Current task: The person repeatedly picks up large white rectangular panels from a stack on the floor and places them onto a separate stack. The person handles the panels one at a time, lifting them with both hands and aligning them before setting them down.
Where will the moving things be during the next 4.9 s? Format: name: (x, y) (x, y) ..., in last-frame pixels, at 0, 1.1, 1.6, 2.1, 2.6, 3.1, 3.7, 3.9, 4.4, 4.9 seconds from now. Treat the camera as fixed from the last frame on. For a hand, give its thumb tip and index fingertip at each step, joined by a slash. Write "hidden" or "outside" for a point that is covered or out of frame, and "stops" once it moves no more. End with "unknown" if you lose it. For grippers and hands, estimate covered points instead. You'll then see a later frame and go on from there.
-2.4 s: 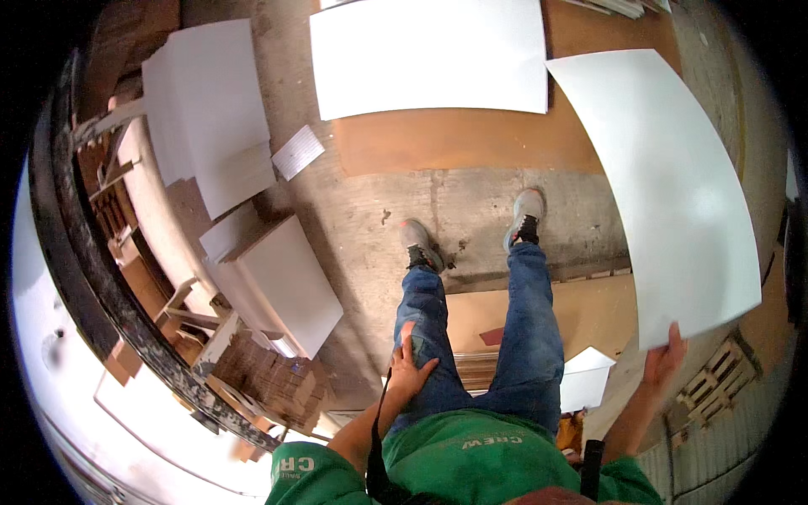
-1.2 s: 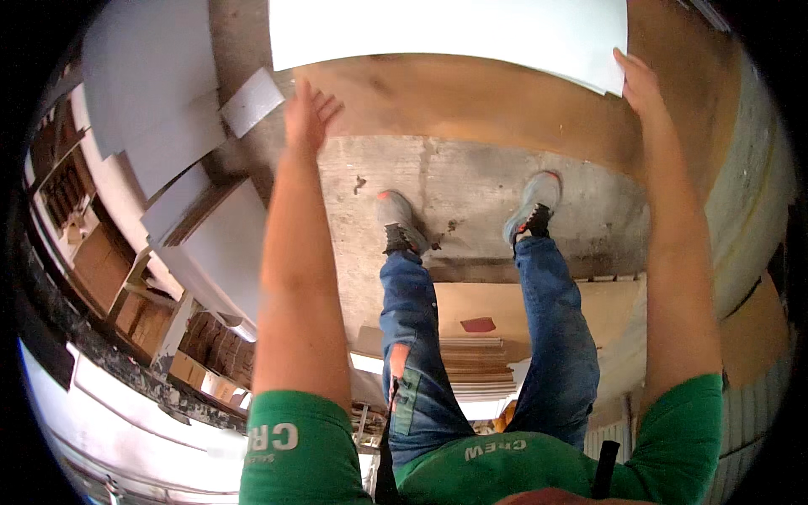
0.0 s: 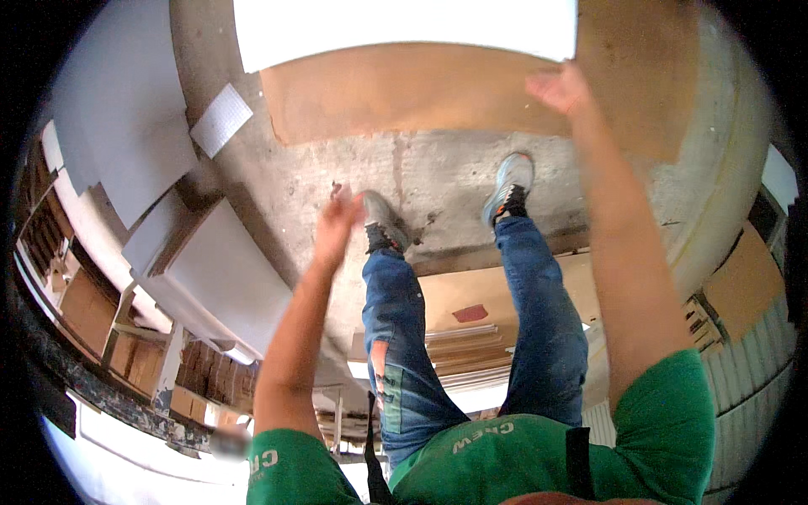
left hand: (356, 207)/(350, 190) (404, 464)/(414, 441) (390, 438)/(390, 423) (343, 442)/(352, 436) (318, 454)/(331, 456) (336, 440)/(350, 446) (355, 441)/(365, 439) (326, 438)/(334, 434) (280, 336)/(285, 334) (294, 352)/(294, 343)
right hand: (564, 61)/(540, 70) (527, 369)/(532, 321) (366, 429)/(366, 414) (260, 391)/(262, 376) (256, 398)/(259, 385) (283, 460)/(288, 447) (271, 443)/(284, 437) (266, 410)/(264, 421) (213, 346)/(212, 341) (227, 357)/(222, 346)

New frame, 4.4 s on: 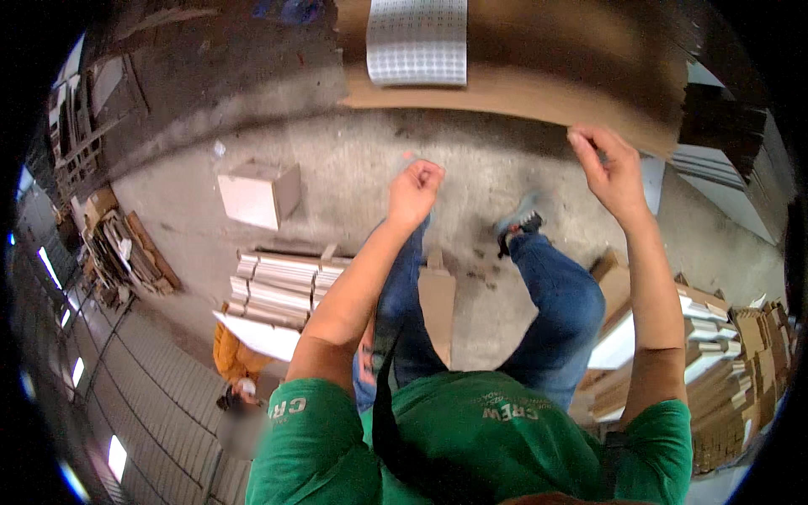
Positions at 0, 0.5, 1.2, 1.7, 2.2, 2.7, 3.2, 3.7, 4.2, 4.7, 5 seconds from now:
sheet of round stickers: (418, 40) (416, 39) (589, 20) (378, 141) (286, 187) (265, 192) (262, 209) stops
thick bundle of white panels: hidden hidden (489, 86) (489, 86) (489, 86) (489, 86) (489, 86) (474, 81) (469, 81) (455, 95) (458, 94)
left hand: (440, 174)/(437, 177) (453, 245)/(459, 234) (342, 118)/(346, 119) (313, 152)/(361, 130) (292, 186)/(289, 182) (257, 200)/(252, 206) (344, 87)/(344, 86) (354, 98)/(352, 86) (355, 96)/(346, 85) (349, 106)/(341, 91) (340, 96)/(346, 92)
right hand: (578, 139)/(577, 132) (462, 55)/(470, 31) (616, 56)/(616, 45) (441, 150)/(440, 139) (421, 180)/(419, 166) (533, 185)/(538, 182) (615, 135)/(622, 123) (613, 146)/(622, 130) (610, 141)/(614, 124) (528, 123)/(520, 112) (525, 125)/(517, 114)

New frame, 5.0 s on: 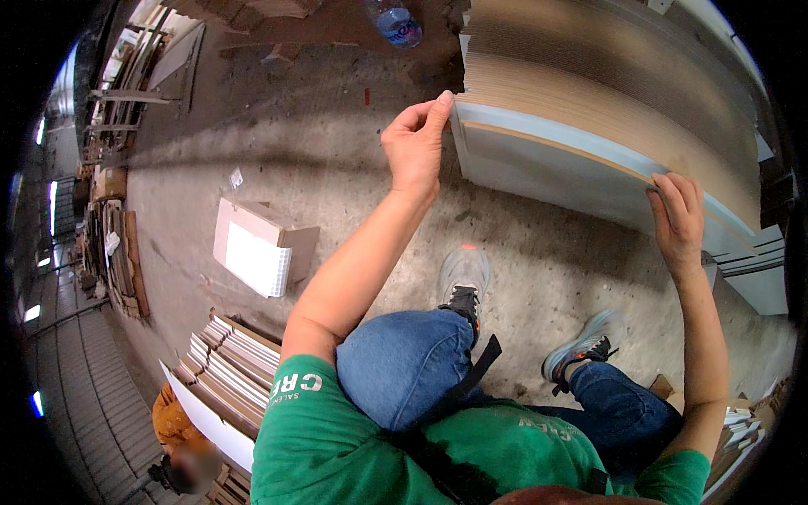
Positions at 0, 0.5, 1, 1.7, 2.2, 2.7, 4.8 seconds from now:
left hand: (446, 99)/(449, 103) (442, 102)/(444, 88) (448, 96)/(456, 96) (472, 94)/(464, 91) (469, 85)/(465, 96) (460, 84)/(453, 86) (464, 70)/(461, 73)
right hand: (658, 196)/(658, 176) (659, 200)/(659, 179) (661, 203)/(660, 177) (661, 210)/(659, 186) (657, 214)/(660, 177) stops

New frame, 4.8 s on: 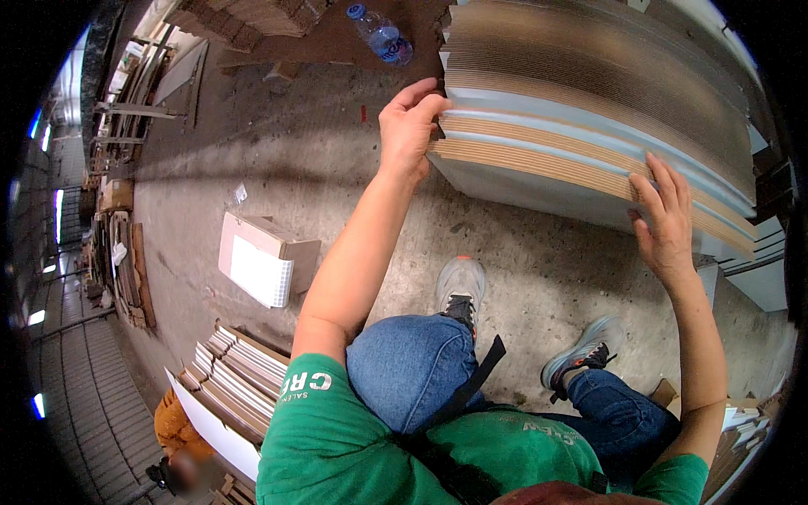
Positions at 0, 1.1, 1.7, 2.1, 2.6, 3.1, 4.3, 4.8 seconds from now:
thick bundle of white panels: (581, 162) (582, 162) (582, 162) (580, 162) (582, 163) (598, 180) (598, 183) (596, 229)
left hand: (444, 86)/(444, 89) (447, 92)/(447, 97) (443, 82)/(444, 92) (449, 81)/(447, 90) (446, 85)/(443, 89) (407, 108)/(438, 110) (382, 118)/(418, 115) (396, 161)/(415, 146)
right hand: (650, 221)/(638, 178) (649, 222)/(638, 180) (650, 227)/(637, 186) (650, 224)/(637, 182) (650, 224)/(638, 183) (649, 228)/(652, 185) (739, 231)/(730, 218) (719, 242)/(710, 231)

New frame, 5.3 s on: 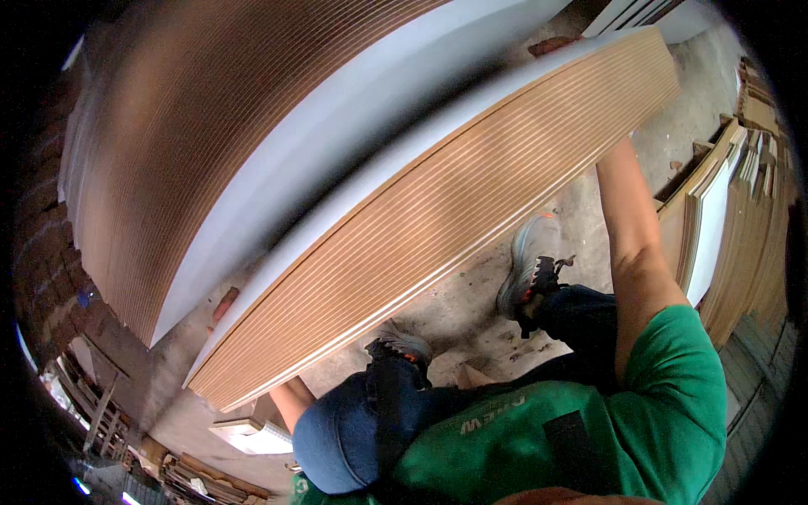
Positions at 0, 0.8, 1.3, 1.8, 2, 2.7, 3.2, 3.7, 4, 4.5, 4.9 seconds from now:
thick bundle of white panels: (423, 208) (552, 310) outside (676, 439) (684, 420) (688, 288) (680, 257) (678, 254) (687, 259) (694, 262) (710, 249)
left hand: (214, 351)/(218, 316) (149, 480)/(164, 437) unknown
right hand: (578, 51)/(555, 46) (711, 207)/(685, 200) (718, 444)/(708, 438) (676, 442)/(654, 435) (672, 441)/(650, 437) (685, 353)/(670, 351) (686, 317)/(674, 313) (680, 337)/(670, 333) (668, 350)/(661, 336) (664, 350)/(655, 338) (637, 398)/(625, 406)

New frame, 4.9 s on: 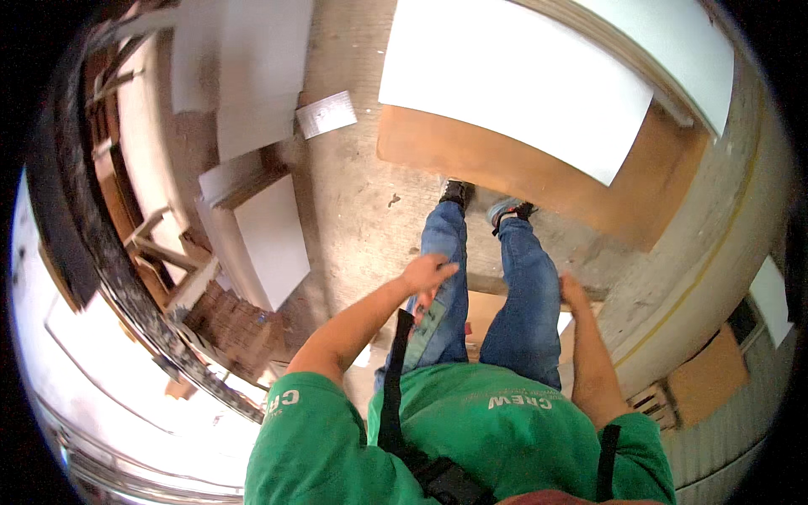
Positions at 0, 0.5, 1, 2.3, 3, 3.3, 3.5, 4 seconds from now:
thin bundle of white panels: (271, 237) (271, 237) (271, 237) (271, 237) (274, 252) stops
left hand: (453, 268)/(443, 261) (472, 363)/(448, 339) (453, 377)/(439, 361) (281, 309)/(284, 305) (274, 308)/(276, 305) stops
right hand: (564, 266)/(560, 277) (547, 293)/(553, 287) (504, 313)/(526, 295) (226, 173)/(224, 159) (223, 176)/(221, 159) stops

